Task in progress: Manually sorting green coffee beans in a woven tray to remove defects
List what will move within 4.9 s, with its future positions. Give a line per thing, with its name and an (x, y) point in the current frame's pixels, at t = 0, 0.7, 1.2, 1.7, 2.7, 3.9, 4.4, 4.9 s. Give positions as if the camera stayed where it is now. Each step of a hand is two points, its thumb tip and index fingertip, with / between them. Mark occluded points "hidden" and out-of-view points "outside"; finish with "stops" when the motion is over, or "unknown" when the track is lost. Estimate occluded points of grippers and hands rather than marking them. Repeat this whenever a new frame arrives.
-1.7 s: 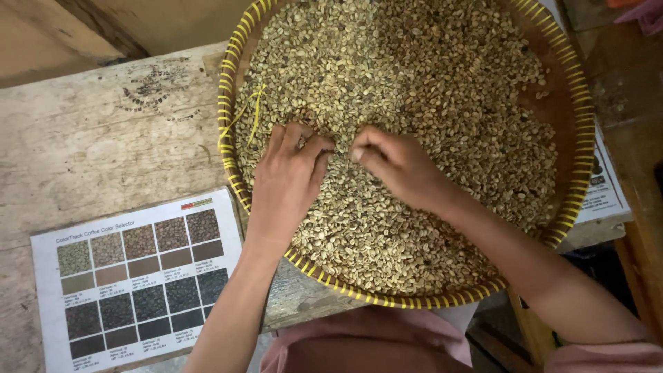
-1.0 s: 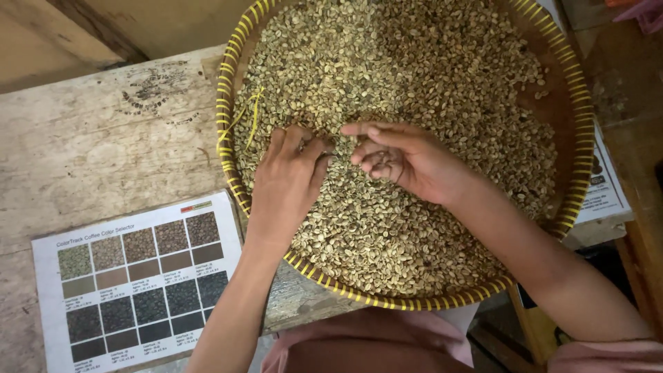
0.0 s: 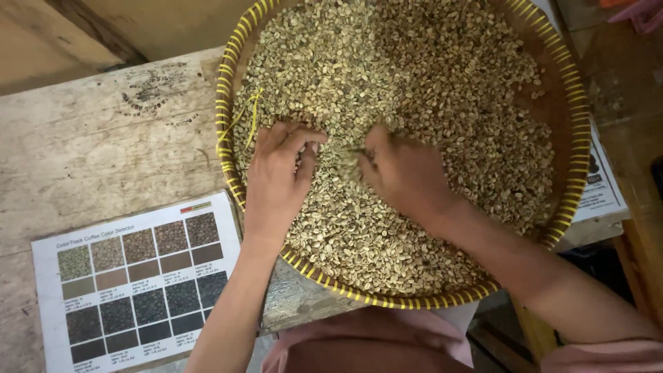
small handful of green coffee beans: hidden hidden hidden (381, 189) (388, 172) (389, 186) (396, 162) (382, 174)
left hand: (308, 148)/(322, 139) (333, 175)/(334, 155) (341, 178)/(339, 158) (335, 174)/(340, 167) (353, 202)/(354, 190) (338, 178)/(343, 167) (337, 160)/(343, 153) (346, 164)/(352, 163)
right hand: (363, 156)/(370, 144) (371, 171)/(371, 161) (380, 148)/(374, 136) (371, 202)/(360, 189) (386, 181)/(368, 162) (374, 200)/(367, 187) (382, 137)/(368, 154) (371, 144)/(341, 160)

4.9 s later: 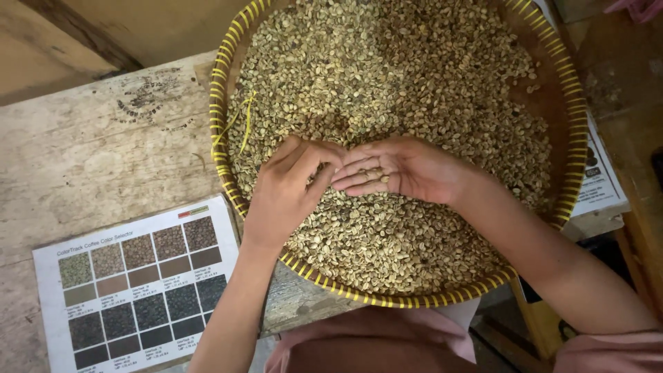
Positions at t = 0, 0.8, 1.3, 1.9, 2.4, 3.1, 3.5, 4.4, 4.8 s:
small handful of green coffee beans: (375, 174) (413, 127) hidden hidden hidden hidden hidden hidden hidden
left hand: (338, 166)/(344, 164) (360, 207)/(360, 171) (310, 154)/(321, 147) (311, 155)/(317, 145) (330, 178)/(332, 165) (323, 167)/(324, 162) stops
right hand: (363, 145)/(335, 161) (411, 105)/(387, 96) (403, 116)/(416, 114) (341, 188)/(350, 169) (371, 181)/(368, 168) (348, 202)/(339, 198) (352, 195)/(344, 189) (346, 208)/(339, 205) (348, 192)/(339, 189)

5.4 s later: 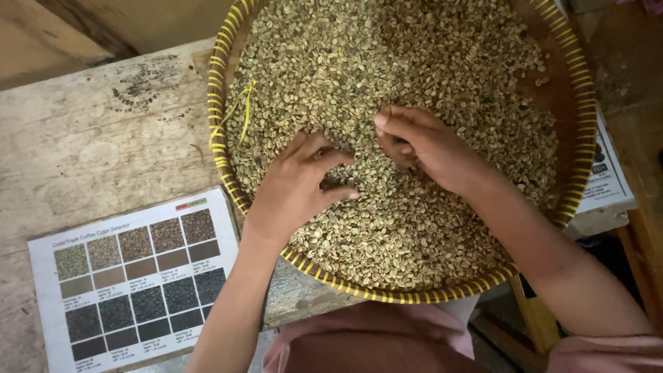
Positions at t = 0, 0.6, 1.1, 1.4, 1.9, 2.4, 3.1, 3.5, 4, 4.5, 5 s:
left hand: (352, 189)/(351, 167) (334, 171)/(338, 151) (314, 143)/(321, 144) (319, 145)/(322, 143) (322, 156)/(324, 147) (337, 170)/(331, 149) (325, 154)/(324, 145) (333, 166)/(333, 154) (328, 155)/(327, 146) (323, 153)/(329, 150) (317, 152)/(323, 146)
right hand: (380, 120)/(374, 137) (385, 119)/(378, 129) (371, 155)/(340, 147) (383, 159)/(358, 161) (352, 235)/(340, 188) (381, 117)/(382, 98) (350, 185)/(347, 164) (377, 143)/(376, 132) (375, 156)/(368, 143) (396, 112)/(396, 106) (340, 195)/(342, 175)

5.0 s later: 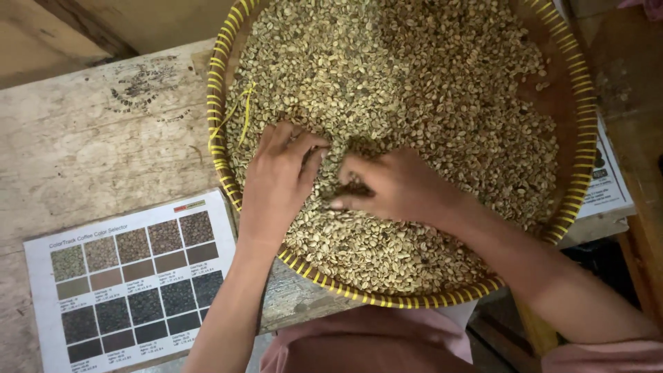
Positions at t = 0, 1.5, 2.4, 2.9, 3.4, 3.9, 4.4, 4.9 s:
small handful of green coffee beans: hidden hidden hidden hidden (413, 133) (402, 143) (390, 159) (405, 143)
left hand: (319, 155)/(324, 149) (330, 157)/(329, 150) (327, 157)/(330, 154) (330, 155)/(330, 154) (338, 183)/(339, 179) (340, 184)/(342, 180) (341, 157)/(337, 155) (316, 144)/(327, 132)
right hand: (341, 199)/(343, 178) (381, 145)/(369, 132) (367, 177)/(358, 167) (378, 159)/(370, 151) (409, 118)/(401, 122) (396, 119)/(374, 129) (379, 116)/(344, 145) (391, 116)/(366, 116)

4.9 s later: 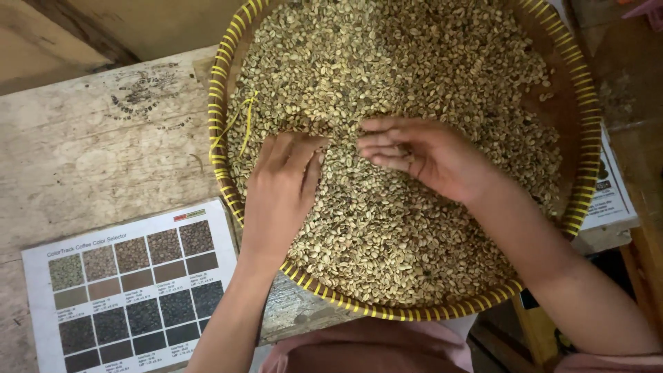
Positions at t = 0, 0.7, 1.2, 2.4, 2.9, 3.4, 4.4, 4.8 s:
left hand: (316, 156)/(327, 145) (337, 176)/(341, 166) (317, 169)/(328, 167) (321, 173)/(328, 170) (322, 173)/(328, 170) (324, 173)/(330, 171) (322, 167)/(330, 157) (317, 161)/(323, 154)
right hand: (392, 128)/(366, 127) (402, 121)/(377, 124) (350, 197)/(339, 185) (378, 159)/(368, 154) (366, 172)/(358, 170) (372, 166)/(364, 160) (371, 168)/(348, 154) (383, 178)/(370, 175)

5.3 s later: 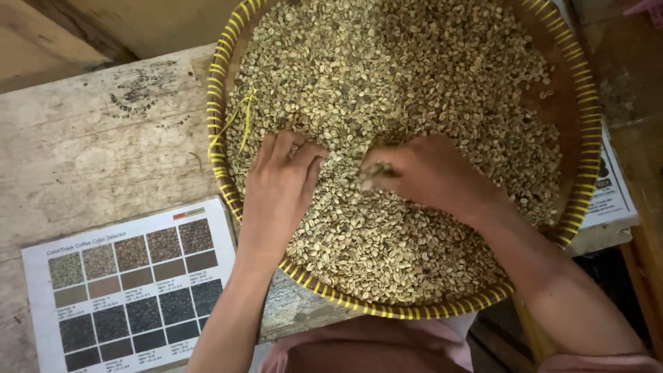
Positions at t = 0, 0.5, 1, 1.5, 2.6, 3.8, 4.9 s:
left hand: (317, 163)/(324, 159) (316, 162)/(323, 159) (317, 159)/(323, 159) (314, 158)/(319, 156) (342, 181)/(344, 171) (345, 179)/(347, 171) (342, 189)/(344, 175)
right hand: (375, 186)/(368, 170) (433, 91)/(435, 91) (408, 98)/(418, 102) (350, 198)/(346, 191) (399, 196)/(382, 184) (397, 149)/(387, 166) (375, 203)/(364, 188)

